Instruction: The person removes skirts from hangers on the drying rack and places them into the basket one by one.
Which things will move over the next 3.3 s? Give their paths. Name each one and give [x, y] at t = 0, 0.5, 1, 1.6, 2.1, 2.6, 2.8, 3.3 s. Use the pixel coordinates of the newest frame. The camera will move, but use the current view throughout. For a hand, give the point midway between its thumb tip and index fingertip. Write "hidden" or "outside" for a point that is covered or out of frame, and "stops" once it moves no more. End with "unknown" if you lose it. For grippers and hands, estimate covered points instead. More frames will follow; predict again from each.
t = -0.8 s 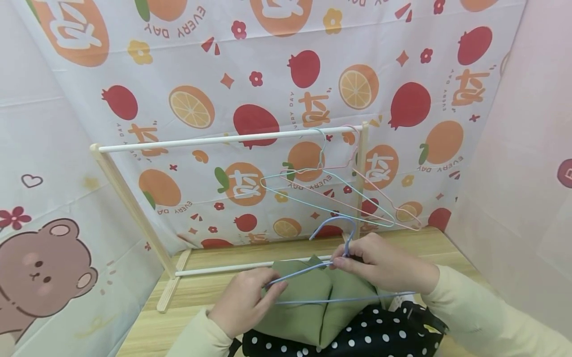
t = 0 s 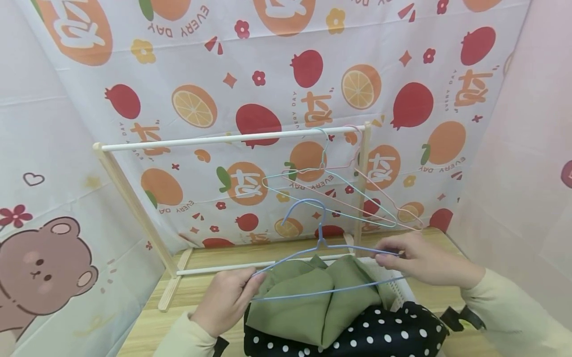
blue wire hanger: [323, 266] [321, 264] [320, 265] [324, 231] [326, 205] [316, 191] [308, 188] [294, 194]
left hand: [242, 287] [240, 287] [242, 280] [234, 283] [256, 330] [264, 345] stops
right hand: [363, 261] [387, 269] [391, 271] [393, 258] [379, 237] [354, 220] [344, 215] [325, 214]

